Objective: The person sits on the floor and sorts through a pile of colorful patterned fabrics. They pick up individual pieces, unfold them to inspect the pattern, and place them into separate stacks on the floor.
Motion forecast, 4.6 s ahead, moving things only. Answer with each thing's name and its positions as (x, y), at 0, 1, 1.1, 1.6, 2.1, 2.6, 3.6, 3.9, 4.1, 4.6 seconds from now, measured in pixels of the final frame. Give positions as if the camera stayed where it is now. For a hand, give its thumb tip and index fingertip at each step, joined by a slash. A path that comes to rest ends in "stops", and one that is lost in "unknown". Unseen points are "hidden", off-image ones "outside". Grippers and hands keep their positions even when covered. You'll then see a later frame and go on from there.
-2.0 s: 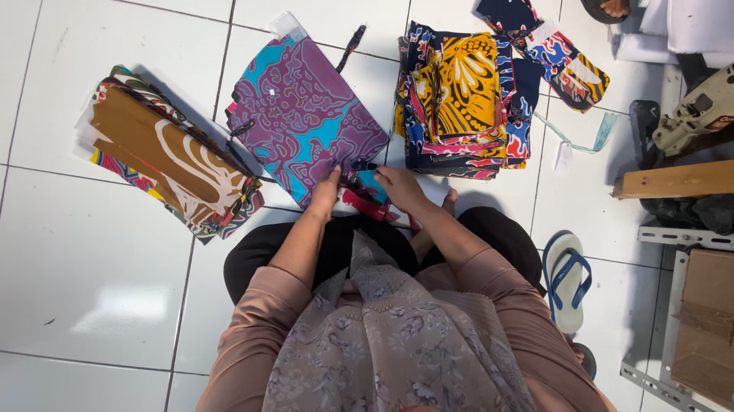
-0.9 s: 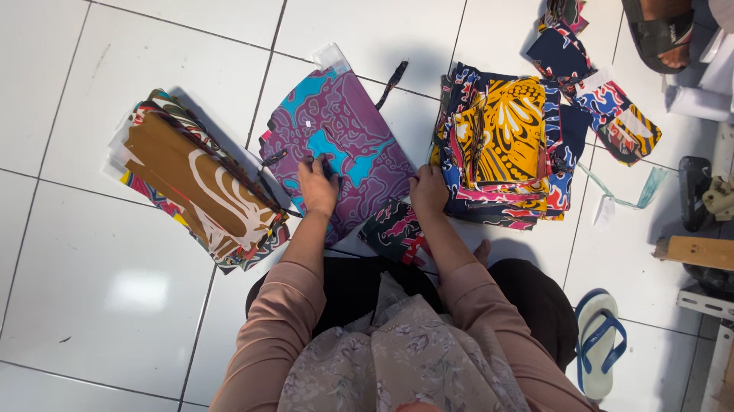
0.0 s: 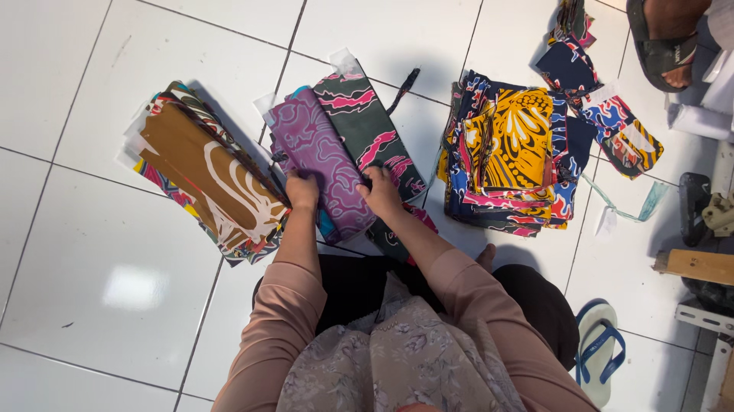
purple and turquoise patterned fabric: (321, 160) (204, 162) (227, 165) (223, 156) (230, 159) stops
large black and pink patterned fabric: (369, 132) (369, 132) (369, 132) (369, 132) (369, 132) (369, 132) (369, 132) (352, 130) (352, 127) (354, 123)
small black and pink fabric piece: (388, 238) (388, 238) (388, 238) (390, 210) (401, 204) (404, 206) (353, 166) hidden hidden hidden
left hand: (311, 174)/(300, 171) (219, 171)/(153, 159) (237, 186)/(174, 173) (247, 190)/(237, 195) (362, 200)/(359, 186) (370, 210)/(373, 210) (338, 182)/(335, 166) (368, 199)/(360, 170) (368, 204)/(358, 170) (367, 197)/(357, 172)
right hand: (359, 186)/(367, 173) (284, 199)/(284, 159) (302, 209)/(299, 174) (397, 249)/(400, 227) (409, 226)/(409, 225) (393, 233)/(401, 223) (351, 173)/(352, 162) (402, 170)/(407, 160) (407, 168)/(414, 166) (398, 176)/(407, 168)

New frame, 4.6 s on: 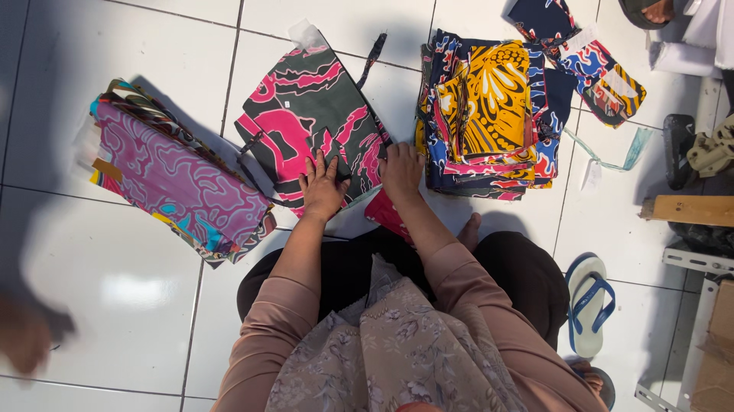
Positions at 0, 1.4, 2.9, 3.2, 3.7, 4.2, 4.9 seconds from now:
large black and pink patterned fabric: (312, 126) (307, 128) (303, 138) (304, 137) (307, 136) (307, 139) (306, 149)
small red patterned fabric piece: (387, 212) (387, 212) (405, 180) (411, 195) (403, 187) (402, 191) (404, 199)
left hand: (349, 183)/(336, 157) (302, 145)/(310, 138) (303, 160)/(292, 157) (305, 159)/(295, 157) (306, 156)/(296, 155) (305, 158)/(293, 155) (302, 162)/(288, 157)
right hand: (379, 159)/(388, 150) (352, 179)/(352, 172) (401, 197)/(401, 189) (419, 190)/(415, 190) (387, 210)/(402, 196) (390, 208)/(402, 198) (482, 227)/(495, 216)

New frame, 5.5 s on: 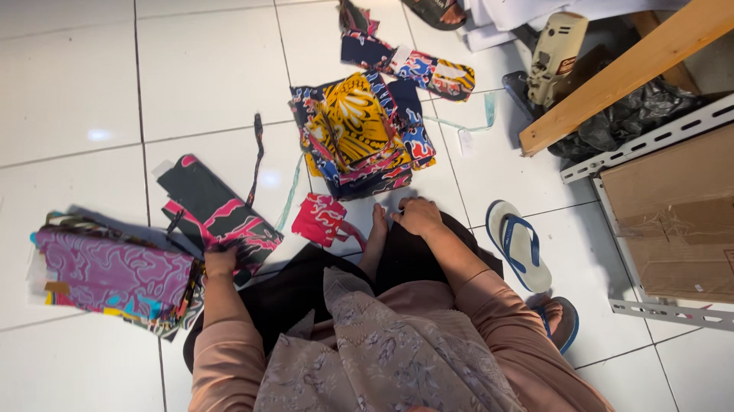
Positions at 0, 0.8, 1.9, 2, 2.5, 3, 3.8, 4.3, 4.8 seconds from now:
large black and pink patterned fabric: (216, 214) (217, 211) (218, 209) (218, 207) (216, 208) (221, 210) (226, 214) (230, 206) (230, 201)
white paper tag with teal ribbon: (466, 142) (466, 142) (465, 143) (458, 141) (451, 148) (452, 143) (462, 153) stops
left hand: (240, 242)/(214, 249) (242, 243)/(222, 238) (229, 237)/(214, 238) (229, 237)/(213, 238) (228, 238)/(213, 238) (237, 229)/(224, 237) (239, 237)/(230, 245) (242, 231)/(226, 236) (277, 227)/(259, 208)
right hand: (393, 217)/(402, 209) (393, 213)/(403, 207) (472, 147)/(470, 143) (467, 148)/(466, 145) (468, 147)/(461, 142) (450, 136)/(450, 131) (282, 242)/(283, 226) (289, 238)/(283, 225) (299, 228)/(300, 223)

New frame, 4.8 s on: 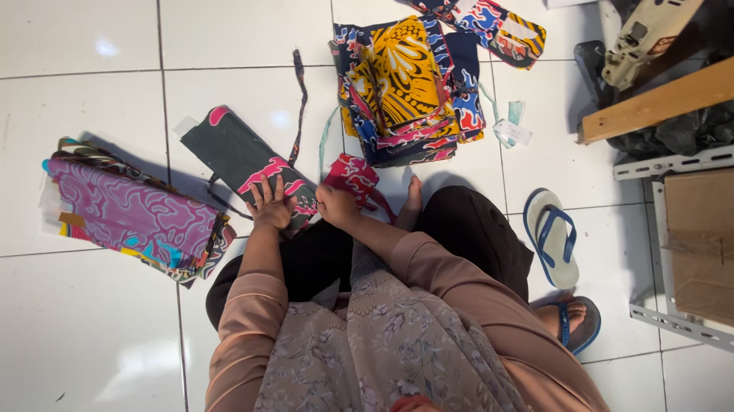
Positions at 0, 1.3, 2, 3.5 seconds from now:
purple and turquoise patterned fabric: (132, 209) (132, 209) (155, 234) (121, 207)
large black and pink patterned fabric: (250, 166) (253, 187) (253, 187) (292, 212)
stack of long folded patterned fabrics: (134, 215) (134, 215) (156, 229) (120, 221)
left hand: (297, 198)/(279, 175) (212, 329)/(177, 336) (215, 326)/(180, 333) (254, 222)/(268, 209)
right hand: (319, 202)/(321, 197) (225, 244)/(212, 238) (206, 230)/(203, 209) (316, 226)/(297, 185)

